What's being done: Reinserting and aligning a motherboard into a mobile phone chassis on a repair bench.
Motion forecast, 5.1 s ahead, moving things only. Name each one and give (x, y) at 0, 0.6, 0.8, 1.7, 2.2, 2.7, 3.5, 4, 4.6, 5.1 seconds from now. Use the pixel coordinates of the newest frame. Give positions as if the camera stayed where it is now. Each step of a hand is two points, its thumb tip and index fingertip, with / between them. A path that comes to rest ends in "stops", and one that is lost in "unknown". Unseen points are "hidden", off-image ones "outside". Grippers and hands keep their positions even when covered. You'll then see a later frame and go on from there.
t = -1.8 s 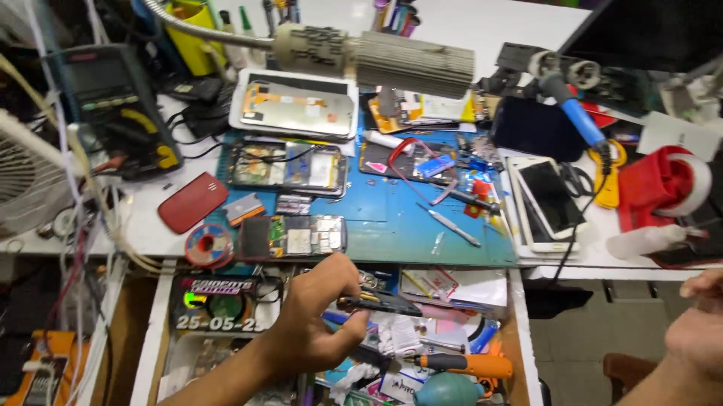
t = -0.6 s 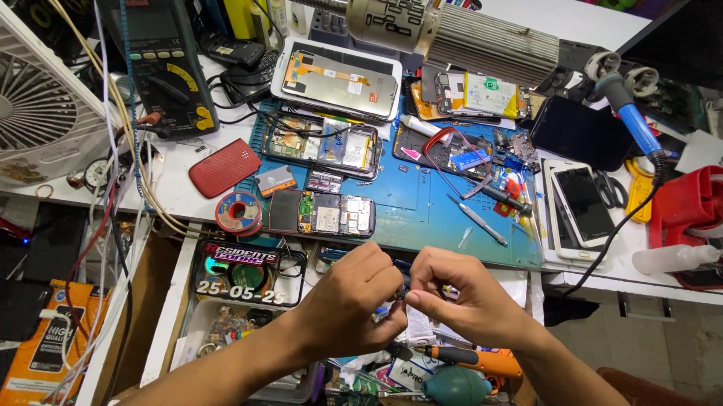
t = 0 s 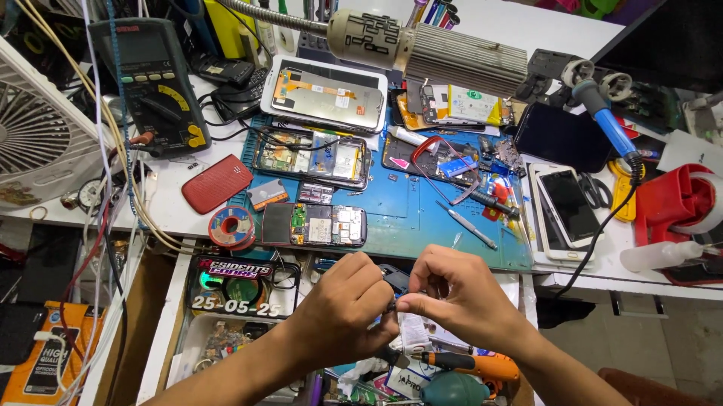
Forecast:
phone body with exposed motherboard: (314, 226) (314, 226) (314, 226) (314, 226) (314, 226) (314, 226) (314, 226) (326, 228) (345, 234) (395, 276)
dark gray phone midframe: (395, 291) (395, 303) (394, 300) (398, 276) (389, 276) (392, 297) (420, 233) (413, 238) (417, 233) (409, 220)
left hand: (386, 301)/(371, 309) (397, 307)/(380, 308) (392, 306)/(376, 306) (391, 303)/(368, 303) (391, 302)/(374, 298) (388, 299)/(388, 291) (310, 194)/(319, 187) (330, 259)/(345, 206) (357, 265)/(355, 226) (412, 299)/(406, 254)
right hand: (393, 304)/(419, 299) (400, 309)/(408, 300) (407, 304)/(415, 295) (422, 347)/(399, 292) (421, 311)/(403, 258) (410, 315)/(389, 286) (429, 262)/(425, 233) (411, 260)/(422, 228) (411, 264)/(426, 228) (416, 296)/(418, 280)

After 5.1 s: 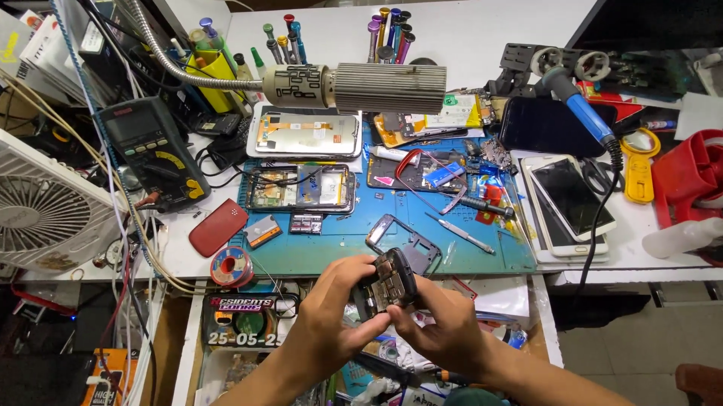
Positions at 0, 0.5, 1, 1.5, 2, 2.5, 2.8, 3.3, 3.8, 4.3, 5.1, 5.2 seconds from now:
phone body with exposed motherboard: (382, 292) (374, 311) (361, 292) (363, 304) (369, 310) (365, 316) (366, 314) (353, 309) (356, 306) (360, 292) (345, 276) (342, 273)
red phone bezel frame: (430, 180) (430, 180) (430, 180) (430, 180) (430, 180) (430, 180) (430, 180) (430, 180) (430, 180) (419, 177) (373, 231) (361, 238)
left hand: (390, 314)/(374, 271) (371, 300)/(388, 267) (330, 253)/(394, 283) (351, 270)/(373, 245) (360, 276)/(373, 246) (361, 277)/(376, 247) (360, 275)/(379, 248) (352, 262)/(382, 268) (349, 258)/(384, 288) (330, 256)/(352, 226) (326, 260)/(341, 228) (326, 265)/(336, 224)
right hand: (391, 311)/(395, 294) (396, 295)/(377, 286) (413, 209)/(418, 200) (370, 254)/(363, 241) (366, 263)/(366, 250) (368, 259)/(371, 251) (367, 259)/(371, 251) (373, 263)/(366, 248) (378, 259)/(372, 251) (411, 201)/(425, 169) (373, 249)/(369, 209) (363, 270)/(362, 220)

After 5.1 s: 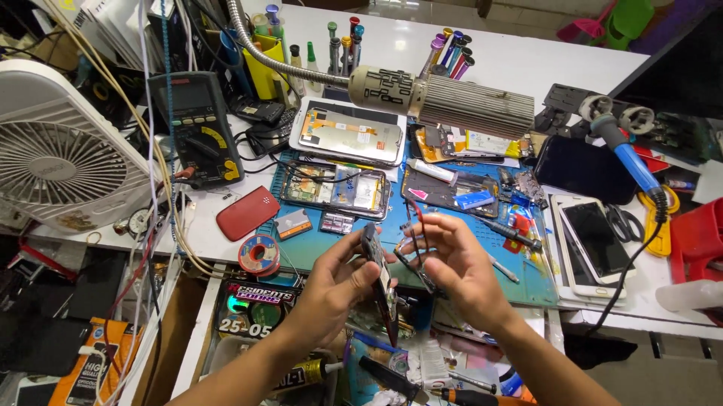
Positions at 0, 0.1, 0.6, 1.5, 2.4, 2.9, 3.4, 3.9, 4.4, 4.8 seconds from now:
red phone bezel frame: (419, 242) (408, 247) (395, 264) (404, 266) (406, 279) (400, 274) (404, 278) (405, 276) (407, 279) (474, 212)
left hand: (377, 264)/(386, 234) (379, 269)/(382, 229) (389, 280)/(386, 229) (385, 277)/(379, 228) (384, 288)/(396, 244) (403, 310)/(399, 249) (407, 317)/(396, 248) (407, 315)/(393, 249) (404, 317)/(389, 249) (400, 312)/(392, 246)
right hand: (424, 261)/(418, 220) (411, 279)/(413, 229) (400, 297)/(400, 246) (418, 286)/(411, 236) (396, 306)/(396, 232) (407, 320)/(402, 248) (401, 329)/(408, 250) (399, 328)/(408, 258) (407, 330)/(411, 259) (456, 241)/(475, 206)

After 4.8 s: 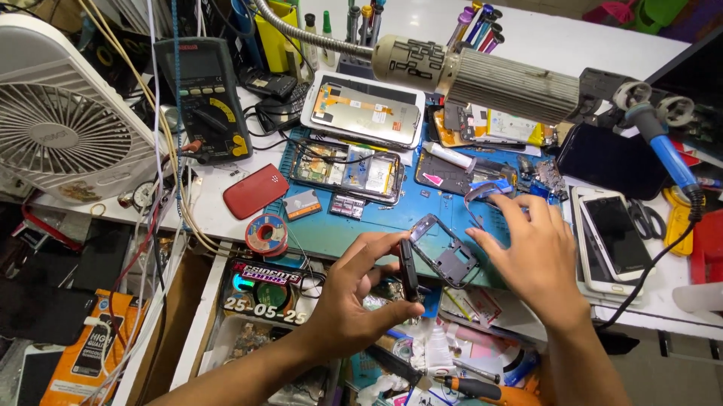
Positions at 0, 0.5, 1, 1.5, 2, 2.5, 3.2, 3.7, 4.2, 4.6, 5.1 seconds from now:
phone body with exposed motherboard: (409, 274) (398, 308) (394, 304) (392, 314) (377, 328) (372, 306) (372, 307) (372, 304) (374, 311) (373, 303) (375, 311)
red phone bezel frame: (491, 205) (491, 232) stops
left hand: (416, 309)/(408, 238) (397, 260)/(431, 277) (393, 255)/(420, 247) (407, 263)/(426, 255) (399, 266)/(421, 313) (389, 252)/(426, 260) (390, 253)/(424, 257) (388, 248)/(424, 254) (400, 260)/(423, 270) (387, 248)/(421, 258) (398, 260)/(420, 264)
right hand: (471, 235)/(493, 199) (442, 272)/(433, 255) (429, 268)/(427, 254) (424, 274)/(420, 263) (419, 285)/(408, 276) (424, 301)/(420, 298) (422, 298)/(417, 296) (421, 297)/(415, 290) (418, 288)/(412, 291) (418, 295)/(415, 285) (417, 290)/(413, 293)

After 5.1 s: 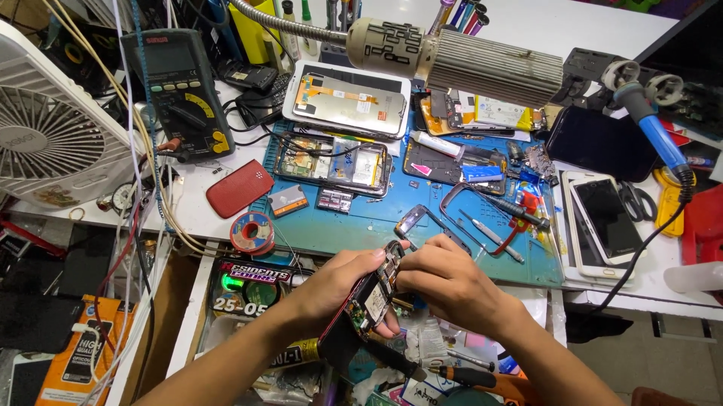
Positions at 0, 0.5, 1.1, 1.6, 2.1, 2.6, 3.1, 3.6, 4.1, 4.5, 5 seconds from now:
phone body with exposed motherboard: (364, 303) (369, 289) (377, 297) (383, 302) (380, 303) (378, 304) (375, 305) (373, 307) (371, 308) (374, 305) (371, 302)
left hand: (384, 251)/(409, 254) (377, 243)/(408, 256) (391, 259)/(417, 249) (400, 267)/(419, 243) (400, 269)/(415, 247) (397, 267)/(413, 248) (395, 272)/(389, 247) (395, 268)/(388, 249) (394, 271)/(389, 250) (392, 272)/(391, 252) (386, 263)/(395, 249)
right hand: (405, 280)/(402, 283) (418, 273)/(412, 269) (406, 260)/(408, 245) (412, 259)/(417, 252) (408, 265)/(406, 245) (412, 263)/(407, 247) (411, 264)/(407, 254) (410, 265)/(410, 251) (411, 267)/(408, 250) (446, 220)/(440, 212) (460, 213)/(445, 203)

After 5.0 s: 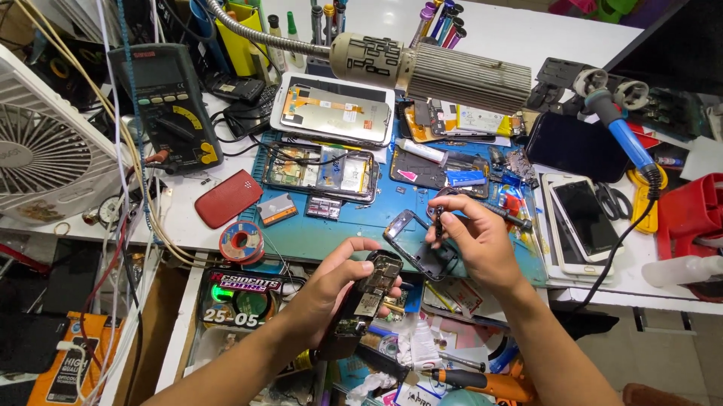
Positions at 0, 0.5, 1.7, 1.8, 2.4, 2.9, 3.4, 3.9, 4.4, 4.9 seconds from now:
phone body with exposed motherboard: (360, 304) (350, 291) (376, 298) (379, 301) (355, 293) stops
dark gray phone midframe: (420, 244) (414, 241) (448, 275) (448, 276) (397, 232) stops
small black phone part: (437, 221) hidden (480, 247) (474, 248) (463, 239) (456, 241) (449, 242) (443, 243) (437, 225) (430, 226)
left hand: (373, 266)/(382, 252) (349, 238)/(362, 248) (401, 316)/(411, 263) (404, 320)/(417, 281) (383, 274)/(394, 288) (387, 277)/(400, 263) (389, 283)/(398, 264) (387, 276)/(397, 269) (386, 275)/(393, 291) (388, 279)/(395, 288)
right hand: (444, 215)/(430, 206) (438, 236)/(424, 231) (437, 249)/(429, 258) (432, 249)/(423, 257) (440, 239)/(432, 233) (415, 265)/(397, 250) (413, 270)/(396, 254) (440, 250)/(423, 236) (445, 231)/(431, 213) (437, 230)/(434, 220)

